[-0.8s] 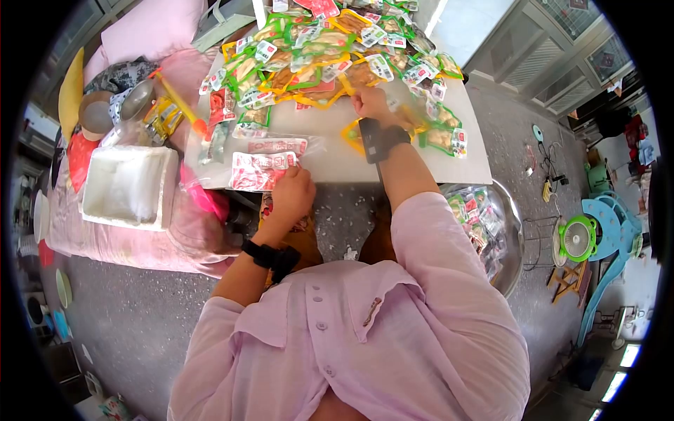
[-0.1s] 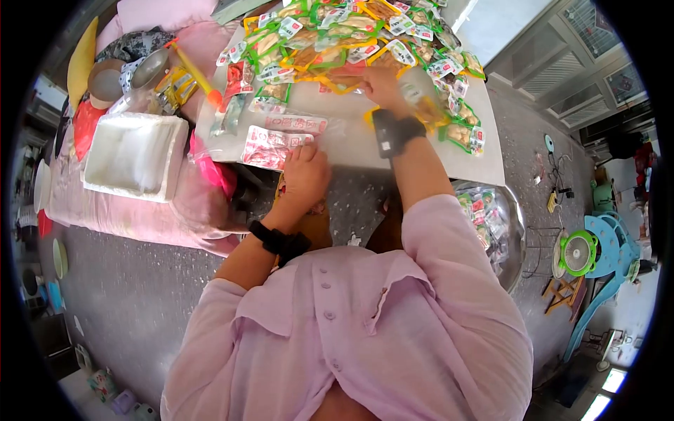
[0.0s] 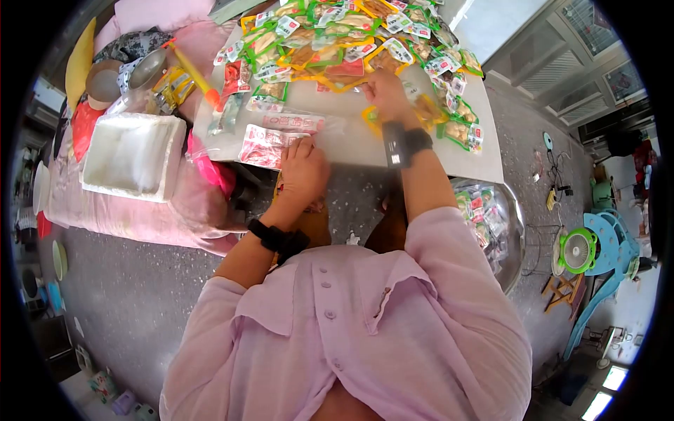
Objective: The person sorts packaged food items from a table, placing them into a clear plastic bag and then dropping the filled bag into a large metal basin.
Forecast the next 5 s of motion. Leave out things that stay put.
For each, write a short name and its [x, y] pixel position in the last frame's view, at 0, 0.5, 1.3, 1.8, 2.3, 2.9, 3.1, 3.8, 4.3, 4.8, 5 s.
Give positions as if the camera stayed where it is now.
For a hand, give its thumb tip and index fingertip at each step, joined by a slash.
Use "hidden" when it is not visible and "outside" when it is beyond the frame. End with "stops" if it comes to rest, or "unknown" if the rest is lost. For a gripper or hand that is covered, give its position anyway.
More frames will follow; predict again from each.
red snack packet: [345, 72] [347, 73] [355, 171] [358, 204] [353, 172] [383, 167] [372, 163] [362, 168] [340, 153] [308, 144] [294, 139]
yellow-edged snack packet: [335, 79] [338, 80] [365, 105] stops
left hand: [322, 160]/[318, 155] [322, 162]/[318, 156] [351, 180]/[356, 168] [351, 211]/[360, 200] [360, 187]/[358, 164] [330, 166]/[324, 162] [324, 159]/[321, 158] [317, 157]/[318, 159] [331, 169]/[327, 165] [327, 169]/[326, 167] [325, 167]/[324, 163]
right hand: [366, 82]/[372, 82] [360, 85]/[363, 85] [388, 178]/[381, 171] [381, 193]/[373, 185] [355, 217]/[365, 183] [399, 173]/[394, 164] [392, 169]/[387, 159] [381, 166]/[374, 157] [355, 148]/[346, 142] [338, 150]/[328, 147] [324, 136]/[315, 132]

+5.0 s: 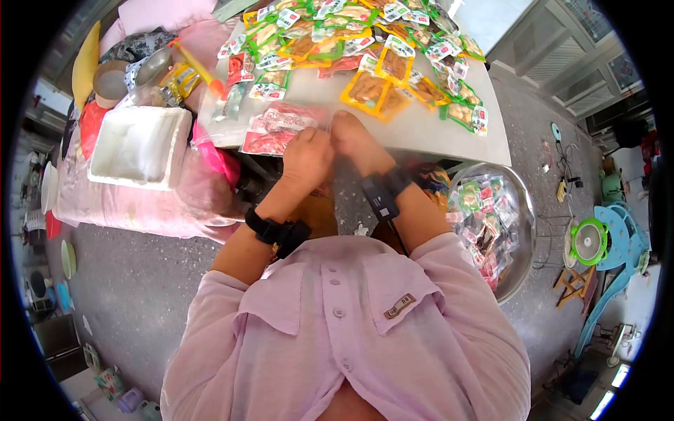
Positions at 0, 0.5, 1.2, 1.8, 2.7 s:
clear plastic bag with red packets: [281, 132] [282, 136] [286, 136] [333, 178] [507, 225]
left hand: [326, 144]/[325, 140] [326, 147]/[326, 143] [312, 158]/[320, 142] [294, 145]/[301, 139] [328, 180]/[331, 174]
right hand: [324, 115]/[316, 111] [323, 118]/[318, 118] [336, 121]/[334, 118] [361, 173]/[363, 121] [508, 224]/[508, 221]

